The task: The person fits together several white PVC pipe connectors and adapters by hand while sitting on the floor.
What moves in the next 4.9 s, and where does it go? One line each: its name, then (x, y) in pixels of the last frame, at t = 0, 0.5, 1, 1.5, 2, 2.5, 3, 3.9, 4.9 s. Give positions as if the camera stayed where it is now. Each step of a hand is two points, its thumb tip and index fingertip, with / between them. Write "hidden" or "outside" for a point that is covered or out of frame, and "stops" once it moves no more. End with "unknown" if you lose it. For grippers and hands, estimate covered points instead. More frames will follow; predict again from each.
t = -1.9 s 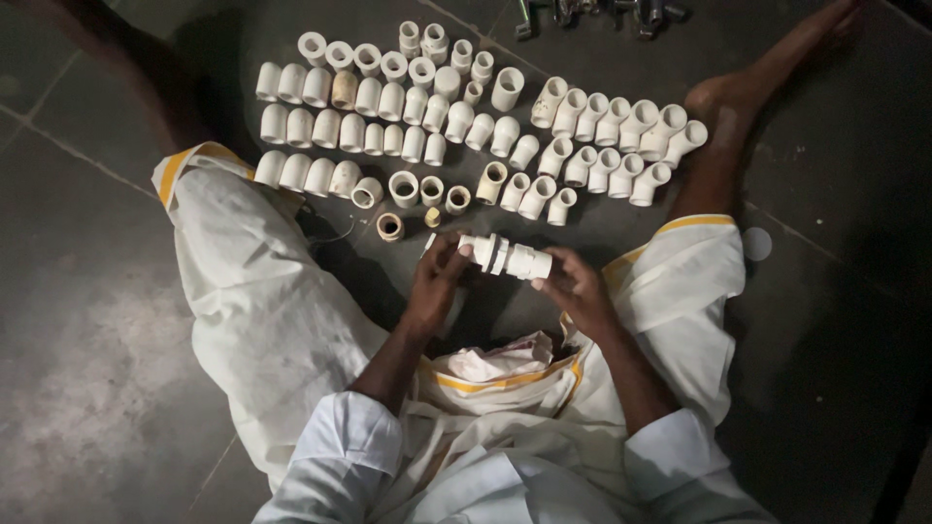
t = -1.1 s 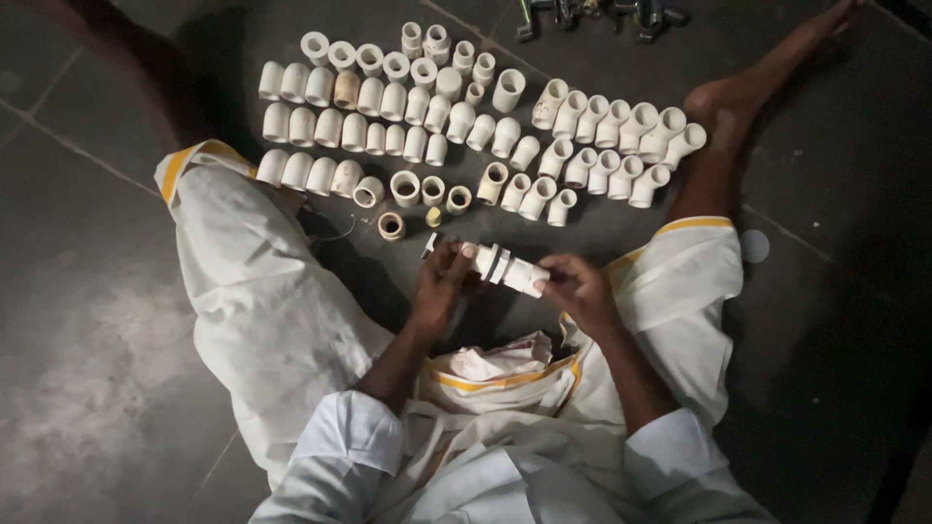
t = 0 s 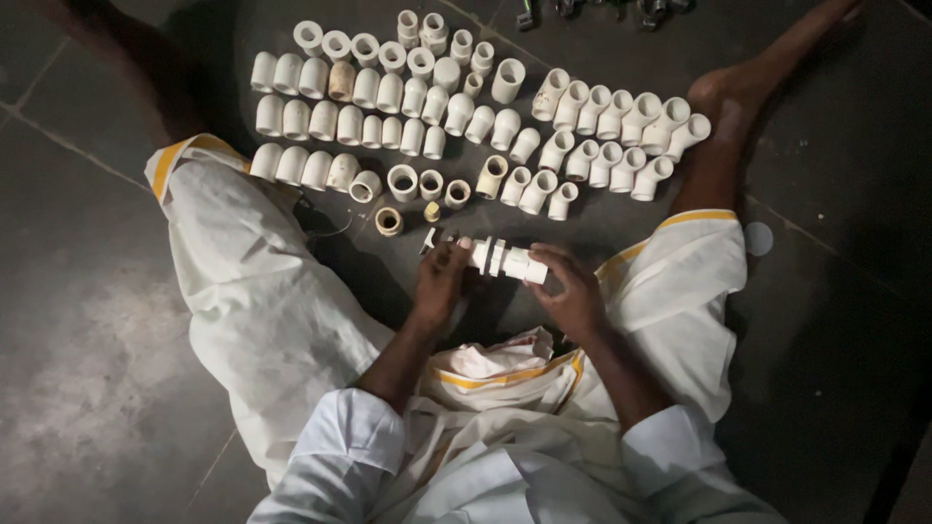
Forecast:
right hand: (526, 284)/(532, 252) (529, 284)/(536, 252) (528, 282)/(533, 254) (530, 285)/(543, 242) (541, 267)/(534, 249) (532, 281)/(534, 248) (534, 277)/(534, 246) (546, 281)/(547, 259) (551, 265)/(545, 248)

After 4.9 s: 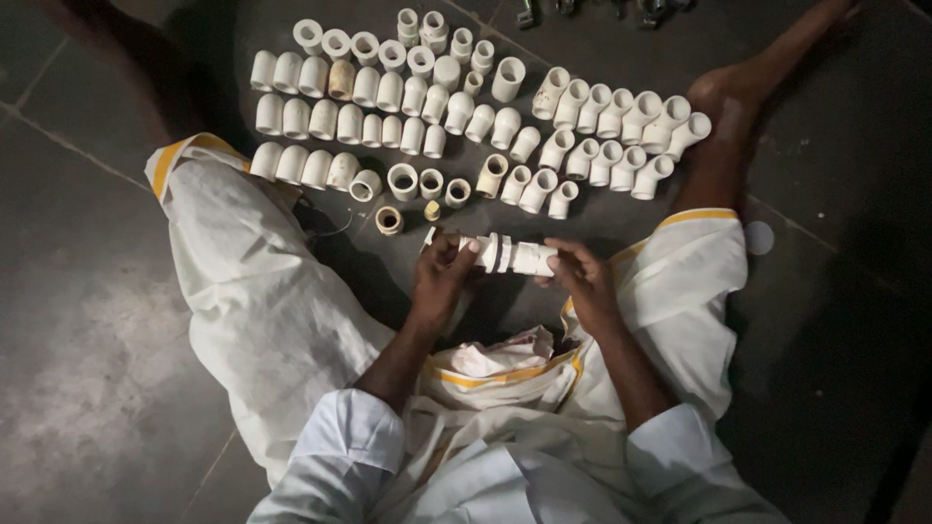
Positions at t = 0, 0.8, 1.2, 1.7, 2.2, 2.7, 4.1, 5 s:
white PVC tank connector with black washer: (489, 253) (492, 253) (494, 255) (494, 249) (497, 241) (485, 233) stops
left hand: (472, 245)/(473, 245) (477, 254)/(477, 242) (480, 256)/(481, 243) (479, 252)/(474, 234) (483, 244)/(484, 223) (474, 235)/(474, 217) stops
right hand: (552, 263)/(546, 246) (560, 258)/(550, 244) (564, 254)/(552, 244) (555, 268)/(554, 237) (567, 257)/(562, 240) (551, 260)/(556, 235) (553, 264)/(558, 233) (552, 263)/(561, 225)

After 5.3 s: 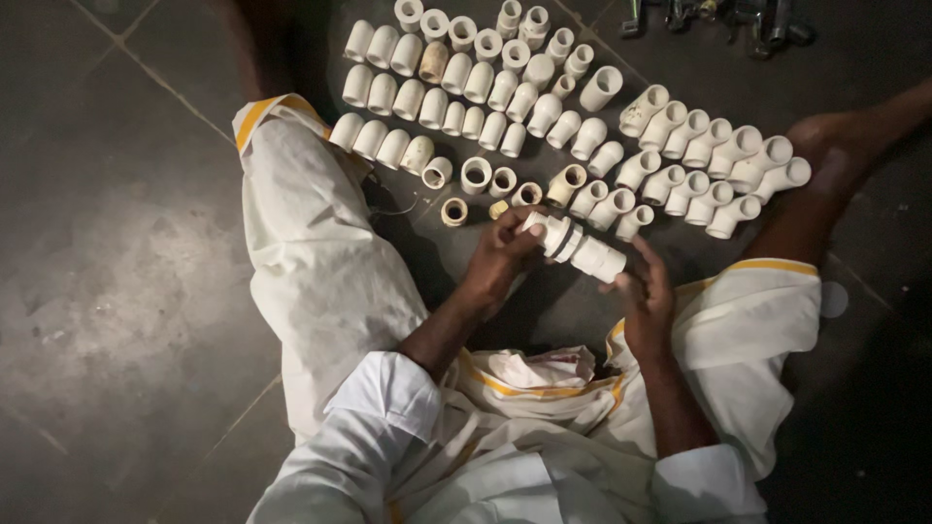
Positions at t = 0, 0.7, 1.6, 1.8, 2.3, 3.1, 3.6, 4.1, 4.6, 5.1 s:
right hand: (613, 277)/(636, 239) (610, 276)/(613, 248) (598, 280)/(611, 248) (595, 285)/(615, 248) (589, 287)/(613, 255) (605, 280)/(612, 246) (601, 282)/(607, 249) (604, 283)/(616, 247) (611, 271)/(594, 250) (617, 273)/(616, 253)

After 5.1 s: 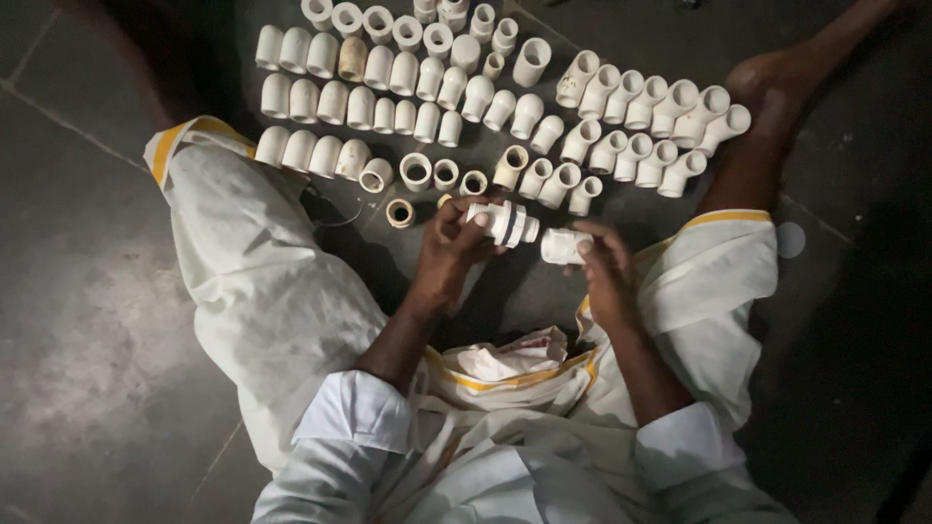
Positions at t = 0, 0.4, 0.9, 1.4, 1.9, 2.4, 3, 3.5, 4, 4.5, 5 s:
white PVC tank connector with black washer: (502, 223) (509, 233) (503, 145) (505, 141) (578, 212) (678, 330) (743, 289) (673, 276) (532, 227) (511, 245) (509, 218)
white PVC threaded adapter: (565, 247) (557, 243) (564, 140) (565, 140) (621, 206) (689, 288) (764, 307) (720, 288) (590, 226) (563, 237) (557, 217)
left hand: (482, 215)/(485, 204) (497, 229)/(495, 213) (501, 164)/(498, 130) (502, 163)/(501, 128) (578, 234)/(572, 189) (670, 347)/(690, 312) (584, 234)/(551, 192) (630, 404)/(614, 351) (552, 392)/(544, 337) (520, 268)/(519, 219) (505, 237)/(510, 187)
right hand: (579, 246)/(576, 224) (572, 243)/(566, 227) (564, 162)/(571, 117) (576, 158)/(587, 116) (602, 221)/(611, 178) (677, 294)/(685, 243) (796, 322)/(791, 278) (748, 301)/(731, 227) (583, 233)/(578, 191) (544, 241)/(553, 200) (564, 210)/(557, 189)

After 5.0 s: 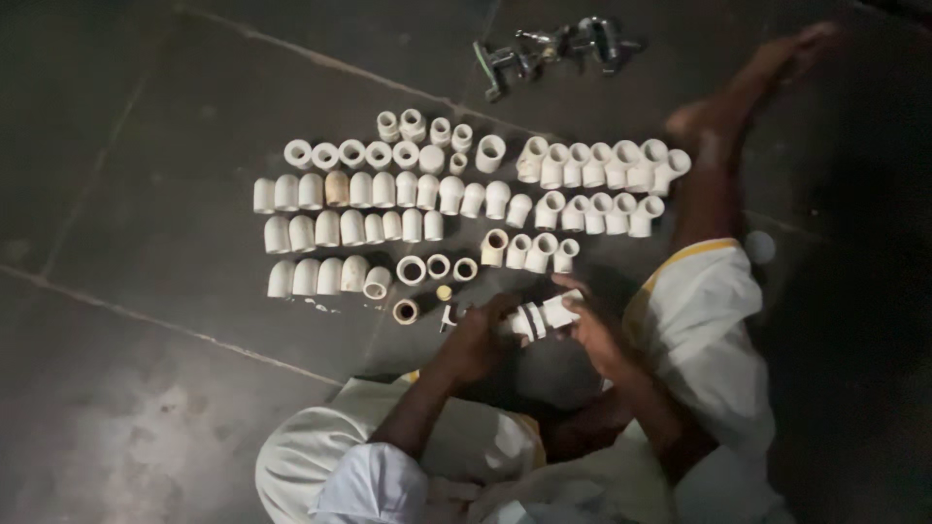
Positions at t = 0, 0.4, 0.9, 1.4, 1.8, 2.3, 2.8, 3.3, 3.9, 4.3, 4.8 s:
white PVC tank connector with black washer: (523, 323) (523, 304) (492, 258) (468, 247) (454, 237) (449, 230) (445, 229) (451, 231) (450, 230) (459, 236) (463, 236)
white PVC threaded adapter: (562, 309) (571, 288) (558, 255) (544, 250) (529, 244) (515, 240) (521, 238) (525, 239) (522, 237) (529, 250) (534, 243)
left hand: (523, 341)/(517, 296) (524, 326)/(518, 283) (495, 271)/(488, 236) (468, 261)/(467, 222) (446, 258)/(442, 212) (439, 243)/(436, 197) (437, 243)/(430, 197) (444, 246)/(439, 203) (444, 242)/(437, 198) (453, 251)/(445, 210) (455, 252)/(448, 214)
right hand: (567, 303)/(556, 284) (573, 287)/(567, 264) (568, 265)/(570, 229) (552, 244)/(548, 225) (539, 263)/(552, 217) (524, 266)/(543, 220) (535, 265)/(550, 218) (541, 255)/(558, 215) (537, 262)/(559, 210) (551, 250)/(565, 210) (534, 261)/(551, 217)

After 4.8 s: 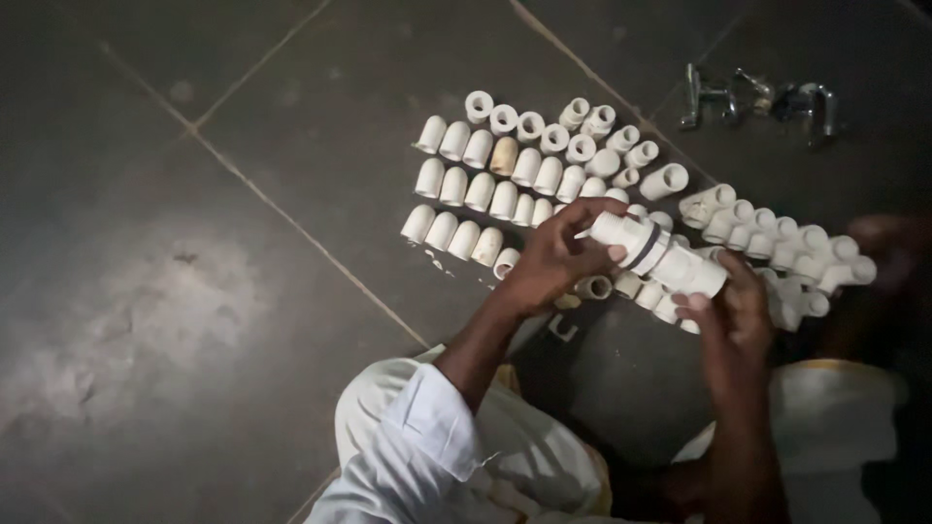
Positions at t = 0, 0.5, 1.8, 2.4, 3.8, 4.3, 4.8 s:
white PVC tank connector with black washer: (631, 240) (627, 245) (631, 238) (630, 234) (601, 258) stops
white PVC threaded adapter: (690, 274) (684, 279) (679, 286) (682, 277) (660, 291) stops
left hand: (618, 253)/(620, 211) (624, 255)/(626, 216) (626, 245)/(632, 198) (627, 236)/(626, 200) (605, 211)/(604, 243) (599, 209)/(597, 242) (608, 215)/(600, 248)
right hand: (687, 293)/(717, 254) (711, 286)/(693, 278) (684, 304)/(688, 270) (696, 292)/(710, 258) (654, 321)/(689, 274) (651, 322)/(673, 286) (653, 317)/(680, 280)

